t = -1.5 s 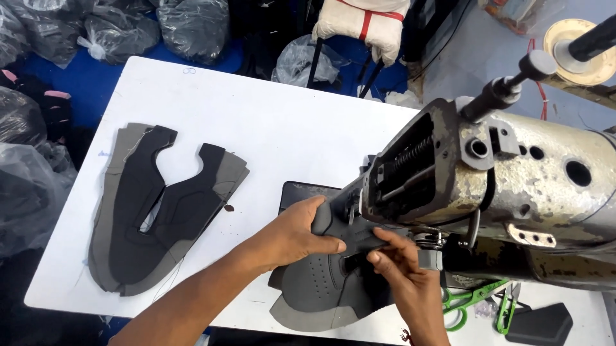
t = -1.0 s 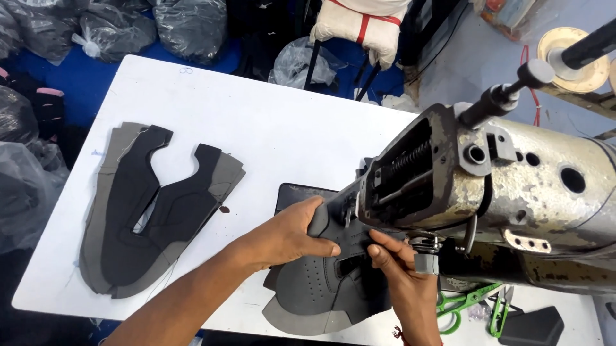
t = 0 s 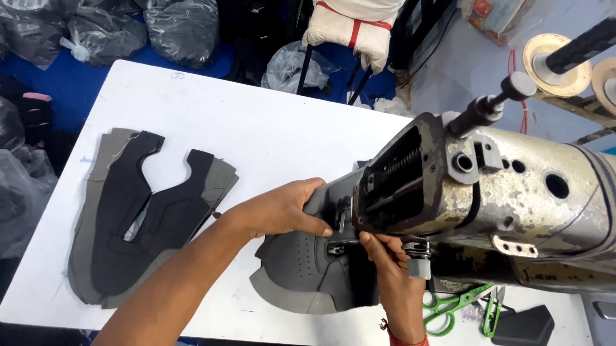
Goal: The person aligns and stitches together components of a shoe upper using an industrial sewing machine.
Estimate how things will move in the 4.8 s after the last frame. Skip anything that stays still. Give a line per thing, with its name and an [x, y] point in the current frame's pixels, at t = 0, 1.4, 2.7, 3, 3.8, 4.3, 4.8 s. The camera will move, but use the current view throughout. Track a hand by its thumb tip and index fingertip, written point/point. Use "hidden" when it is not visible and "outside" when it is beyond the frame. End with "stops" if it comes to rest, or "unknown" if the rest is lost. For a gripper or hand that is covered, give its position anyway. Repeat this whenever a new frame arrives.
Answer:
black and grey shoe upper: [325, 248] [356, 254] [334, 237] [335, 228] [333, 225] [335, 222] [329, 210]
left hand: [329, 238]/[333, 207] [334, 229]/[333, 193] [326, 229]/[328, 214] [331, 235]/[331, 221] [330, 234]/[325, 215] [330, 230]/[327, 212] [328, 226]/[324, 210]
right hand: [367, 237]/[365, 234] [360, 299]/[377, 275] [389, 274]/[401, 258] [381, 276]/[390, 261] [371, 267]/[373, 258] [372, 261]/[374, 258] [371, 258]/[378, 241]

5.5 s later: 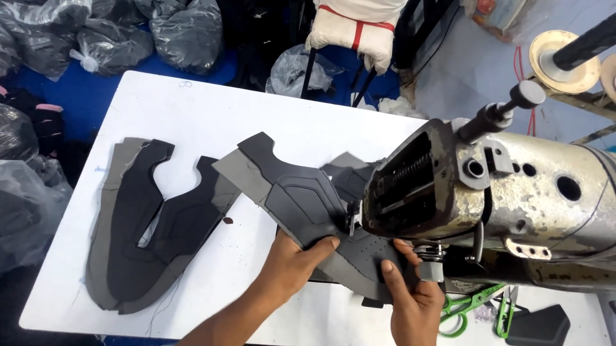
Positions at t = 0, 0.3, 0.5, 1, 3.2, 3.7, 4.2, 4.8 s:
black and grey shoe upper: [325, 216] [319, 218] [316, 220] [315, 217] [300, 208] [303, 204] [303, 207] [319, 208]
left hand: [335, 242]/[335, 236] [339, 244]/[337, 236] [340, 244]/[338, 238] [340, 242]/[337, 231] [332, 223]/[335, 218] [334, 219]/[345, 226] [333, 216]/[339, 210] [340, 216]/[342, 213]
right hand: [390, 262]/[398, 245] [393, 250]/[398, 239] [396, 243]/[395, 244] [395, 254]/[391, 245] [497, 337]/[486, 321] unknown

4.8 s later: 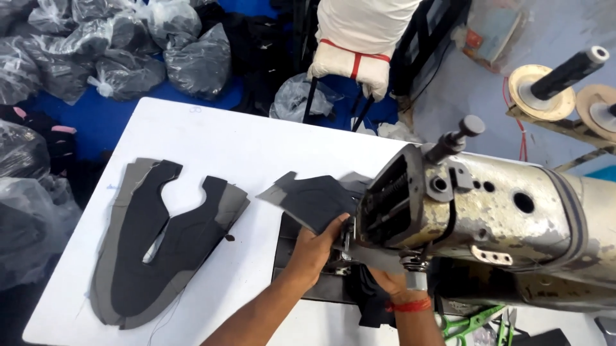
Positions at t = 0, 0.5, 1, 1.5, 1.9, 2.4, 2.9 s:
black and grey shoe upper: [325, 204] [337, 196] [333, 211] [334, 207] [331, 202] [350, 210] [342, 187]
left hand: [343, 216]/[345, 214] [345, 210]/[350, 223] [342, 268]/[320, 291] [372, 275]/[372, 263] [341, 276]/[335, 273] [335, 208]/[340, 223] [349, 213]/[351, 218]
right hand: [391, 234]/[381, 215] [404, 224]/[389, 212] [422, 213]/[403, 207] [403, 243]/[398, 240] [375, 233]/[370, 224] [404, 223]/[382, 213] [397, 228]/[375, 218]

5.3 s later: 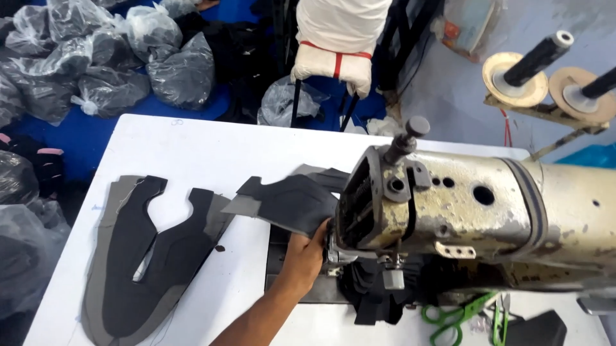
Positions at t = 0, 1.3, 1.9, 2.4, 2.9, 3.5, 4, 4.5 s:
black and grey shoe upper: [296, 202] [298, 182] [289, 170] [276, 156] [241, 207] [203, 239] [205, 247] [220, 254]
left hand: [329, 223]/[338, 222] [318, 192]/[321, 196] [314, 173]/[318, 184] [300, 158]/[303, 165] [258, 210]/[269, 220] [250, 241]/[256, 257] [259, 246]/[267, 256] [266, 253]/[272, 265]
right hand: [487, 339]/[482, 326] [485, 297]/[471, 284] unknown

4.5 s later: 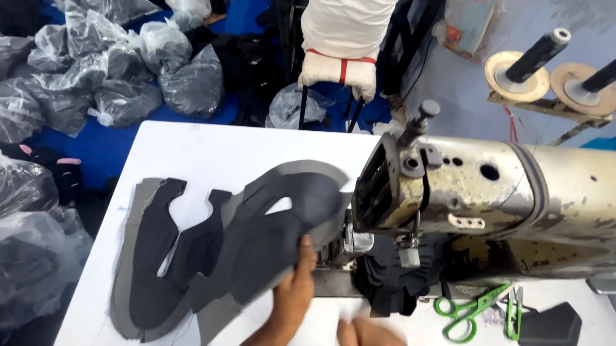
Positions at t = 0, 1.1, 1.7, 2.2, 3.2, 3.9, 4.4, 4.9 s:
black and grey shoe upper: [271, 231] [218, 174] [253, 241] [277, 257] [276, 282] [278, 283] stops
left hand: [302, 238]/[307, 250] [233, 185]/[240, 198] [288, 276]/[287, 279] [226, 274]/[195, 235] [246, 291]/[245, 265] [247, 288]/[251, 265] [245, 277]/[251, 263] [238, 267]/[247, 253]
right hand: [344, 313]/[352, 319] [353, 317]/[354, 315] [309, 272]/[297, 264] [317, 250]/[313, 233] [315, 280]/[319, 256] [320, 270]/[320, 255] [322, 268]/[321, 255] [324, 284]/[333, 245]

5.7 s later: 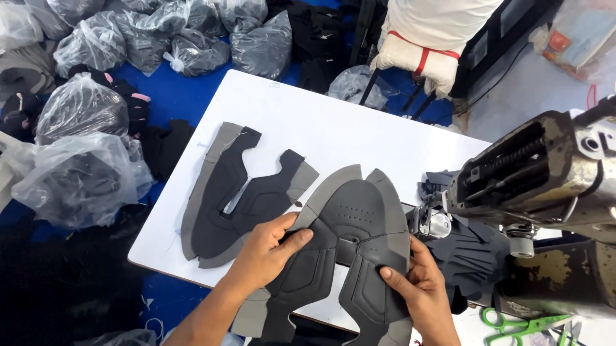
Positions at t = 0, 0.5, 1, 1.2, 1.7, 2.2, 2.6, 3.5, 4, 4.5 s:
black and grey shoe upper: [342, 255] [341, 250] [339, 250] [334, 248] [346, 233] [362, 230] [365, 233] [362, 222] [354, 224] [334, 149]
left hand: [310, 232]/[312, 221] [307, 225]/[312, 215] [299, 214]/[305, 212] [297, 212]/[303, 211] [311, 222]/[294, 193] [379, 299]/[354, 244] [352, 263]/[344, 267] [364, 281]/[356, 266] [346, 264]/[338, 234] [344, 173]/[339, 150]
right hand: [384, 269]/[396, 233] [409, 274]/[395, 253] [417, 264]/[393, 252] [394, 275]/[387, 251] [396, 265]/[389, 248] [376, 274]/[366, 268] [378, 270]/[370, 275] [388, 266]/[378, 246] [371, 268]/[367, 255] [510, 289]/[498, 278]

